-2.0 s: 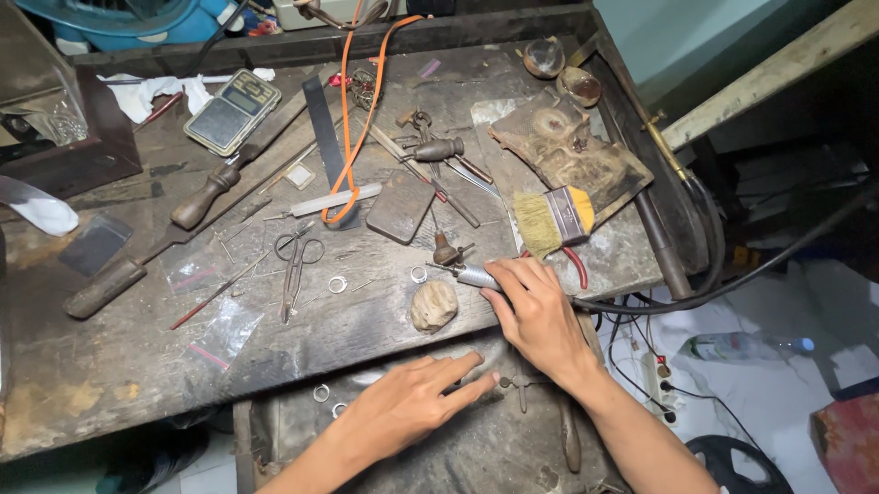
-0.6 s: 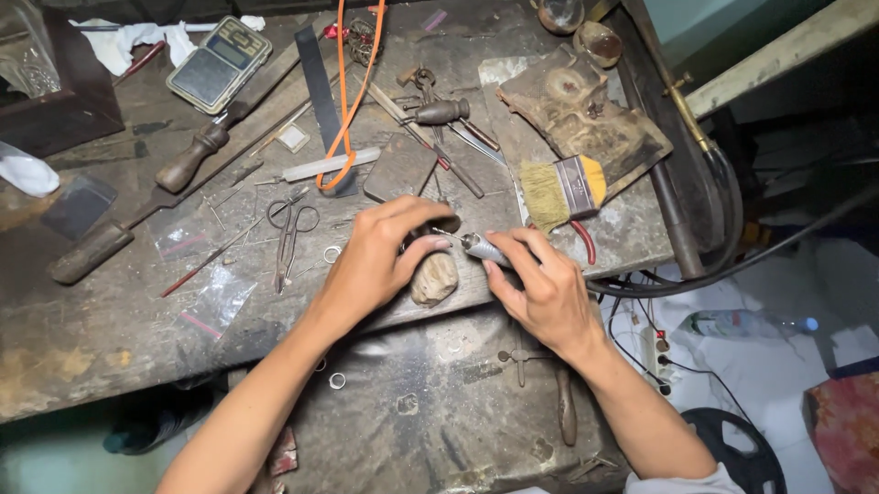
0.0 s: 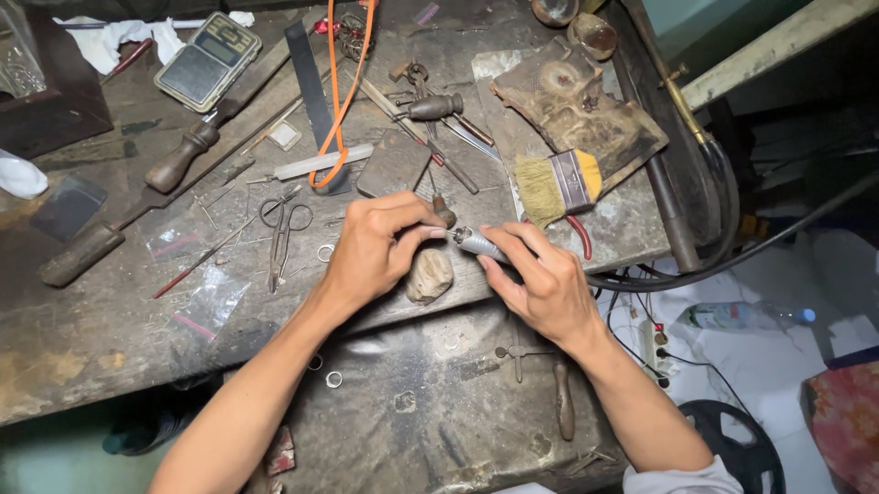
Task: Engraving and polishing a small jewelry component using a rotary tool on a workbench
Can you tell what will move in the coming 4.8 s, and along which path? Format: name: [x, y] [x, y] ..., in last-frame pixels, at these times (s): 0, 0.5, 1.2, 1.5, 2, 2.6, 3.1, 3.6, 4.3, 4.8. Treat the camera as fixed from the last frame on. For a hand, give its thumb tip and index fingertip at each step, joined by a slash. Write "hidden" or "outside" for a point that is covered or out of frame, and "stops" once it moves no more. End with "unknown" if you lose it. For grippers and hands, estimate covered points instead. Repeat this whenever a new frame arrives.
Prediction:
silver rotary tool handpiece: [479, 243] [501, 258] [503, 256] [551, 287] [622, 333] [619, 254] [549, 214] [517, 240] [544, 231] [541, 237]
white wax stick: [324, 162] [324, 162] [324, 162] [324, 162] [324, 162] [328, 162] [258, 182] [415, 239] [212, 231] [153, 246]
small silver ring: hidden hidden [436, 245] [430, 246] [421, 246] [400, 257] [400, 257] [400, 257] [400, 257] [424, 244]
left hand: [445, 228]/[443, 232] [410, 253]/[409, 258] [432, 250]/[437, 239] [431, 253]/[438, 247] [422, 250]/[424, 241] [298, 172]/[302, 144] [236, 227]/[237, 207] [404, 294]/[409, 260] [242, 270]/[207, 236] [424, 252]/[430, 225]
right hand: [485, 257]/[481, 235] [506, 271]/[504, 248] [504, 272]/[505, 246] [565, 273]/[562, 263] [610, 337]/[655, 326] [611, 248]/[641, 232] [539, 212]/[570, 198] [489, 235]/[528, 219] [526, 231]/[558, 218] [534, 237]/[561, 221]

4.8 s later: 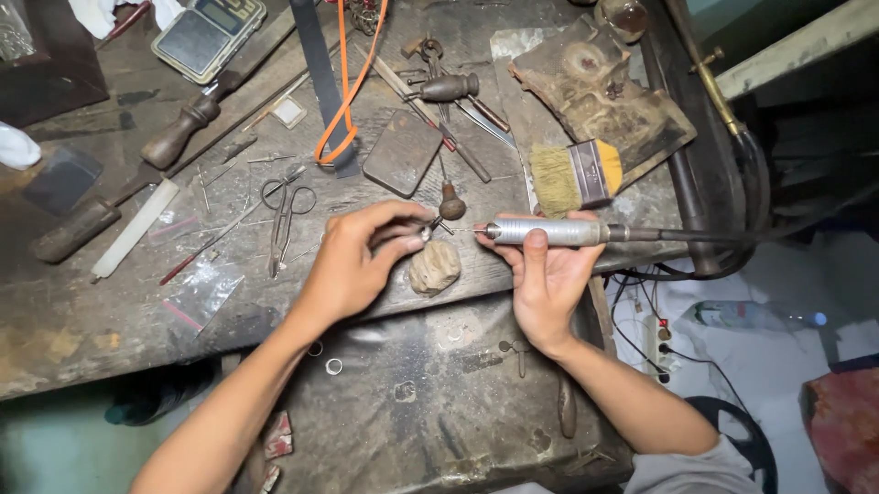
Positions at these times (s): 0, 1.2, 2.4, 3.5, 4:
silver rotary tool handpiece: [548, 232] [548, 249] [537, 250] stops
left hand: [424, 242]/[432, 214] [427, 241]/[438, 224] [435, 241]/[434, 237] stops
right hand: [540, 232]/[570, 215] [533, 241]/[574, 228] [528, 246]/[568, 236] [503, 238]/[554, 232] [513, 235]/[563, 228]

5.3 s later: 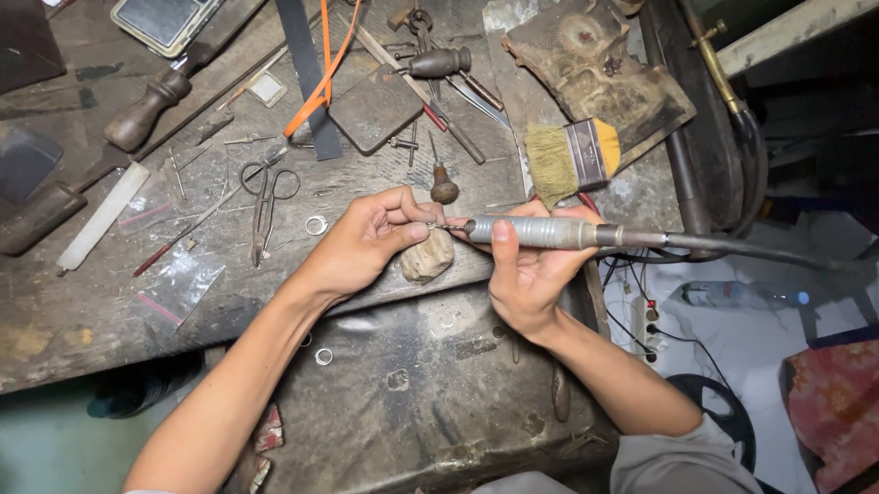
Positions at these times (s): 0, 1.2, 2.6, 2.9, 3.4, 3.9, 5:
right hand: [505, 220]/[557, 212] [507, 217]/[559, 212] [495, 221]/[551, 219] [490, 221]/[550, 219] [485, 226]/[545, 220] [489, 232]/[547, 225] [495, 233]/[551, 230]

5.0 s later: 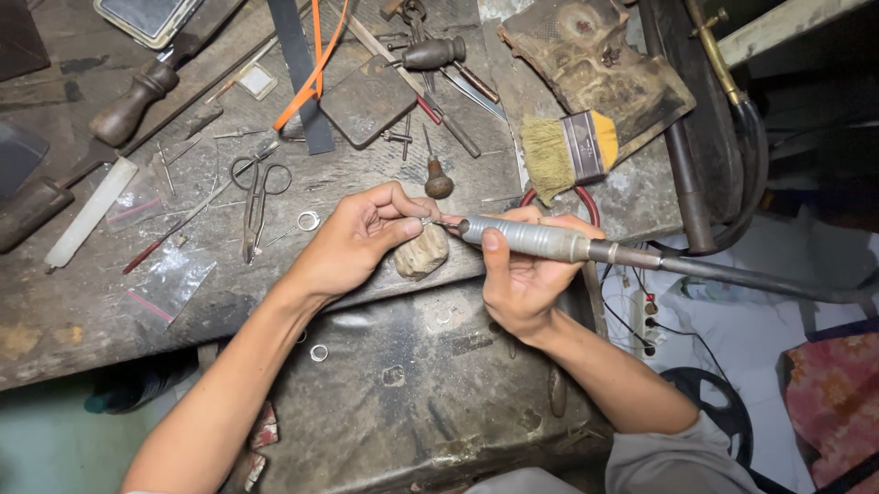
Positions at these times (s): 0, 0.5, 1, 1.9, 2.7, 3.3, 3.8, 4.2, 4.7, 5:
silver rotary tool handpiece: [527, 239] [525, 239] [520, 239] [569, 224] [595, 216] [582, 213] [506, 273] [459, 292] [461, 266] [467, 274]
small silver ring: [426, 220] [426, 220] [424, 220] [426, 221] [395, 215] [391, 219] [373, 223] stops
left hand: [422, 225]/[428, 216] [421, 226]/[428, 217] [425, 226]/[431, 217] [421, 224]/[429, 214] [394, 216]/[397, 211] [391, 221]/[398, 212] [460, 305]/[451, 241] [409, 307]/[409, 277] [414, 287]/[406, 265] [421, 295]/[415, 273]
right hand: [489, 229]/[546, 226] [487, 229]/[542, 226] [479, 230]/[533, 226] [542, 215]/[580, 210] [593, 211]/[599, 200] [578, 208]/[581, 198] [527, 261]/[511, 253] [494, 254]/[494, 259] [425, 145]/[431, 129] [425, 133]/[425, 131]

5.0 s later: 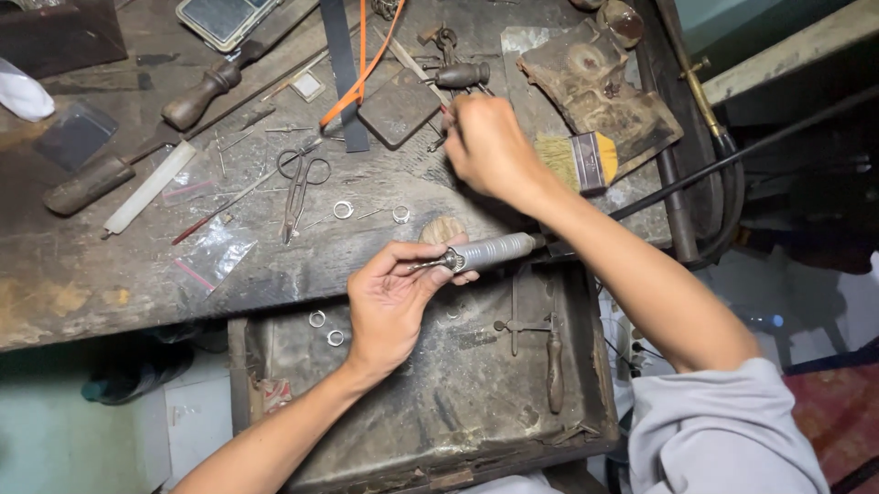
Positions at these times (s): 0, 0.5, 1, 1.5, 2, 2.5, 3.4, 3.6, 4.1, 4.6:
silver rotary tool handpiece: [490, 252] [491, 251] [492, 245] [473, 245] [492, 244] [469, 239] [466, 247] [451, 240] stops
T-shaped metal chuck key: [437, 144] [437, 145] [442, 138] [477, 248] [467, 249] [457, 244] [459, 241] [459, 237] [458, 228] [457, 220]
left hand: [449, 269]/[444, 250] [450, 267]/[444, 248] [453, 264]/[447, 247] [452, 263]/[455, 242] [449, 263]/[454, 243] [422, 244]/[423, 239] [454, 262]/[442, 234] [446, 249]/[439, 228] [447, 258]/[435, 234] [444, 256]/[433, 235]
right hand: [452, 139]/[451, 137] [442, 157]/[442, 135] [453, 149]/[450, 149] [483, 263]/[488, 245] [470, 273]/[472, 254] [451, 294]/[440, 217] [476, 244]/[460, 224] [464, 249]/[453, 239] [493, 259]/[468, 230] [524, 248]/[455, 224]

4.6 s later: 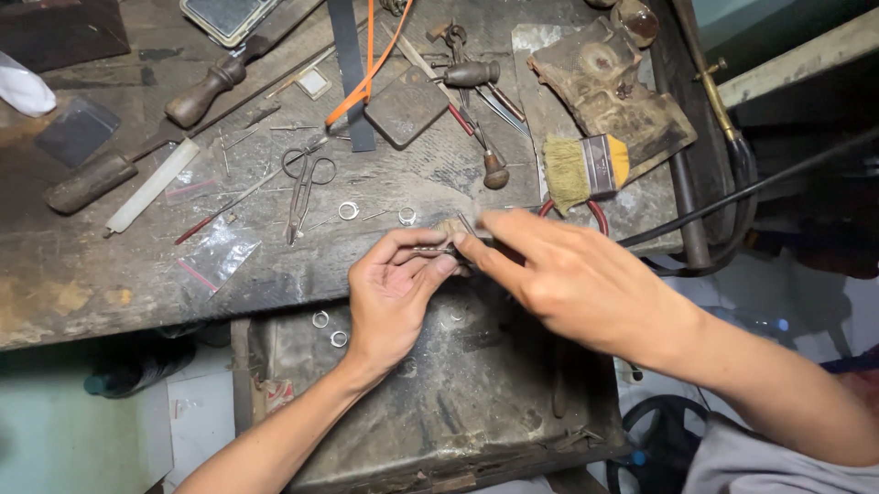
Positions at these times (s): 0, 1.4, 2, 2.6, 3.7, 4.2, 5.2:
silver rotary tool handpiece: [460, 251] [471, 258] [495, 252] [501, 248] [516, 276] [551, 254] [554, 247]
T-shaped metal chuck key: [467, 229] hidden hidden hidden [507, 208] stops
left hand: [452, 263]/[440, 242] [458, 261]/[462, 250] [449, 255]/[450, 253] [450, 252]/[448, 254] [430, 291]/[428, 286] [453, 257]/[456, 245] [455, 253]/[461, 254]
right hand: [534, 258]/[464, 233] [502, 263]/[494, 261] [483, 282]/[482, 267] [479, 272]/[475, 267] [515, 282]/[515, 262] [555, 260]/[555, 241] [557, 251]/[558, 233]

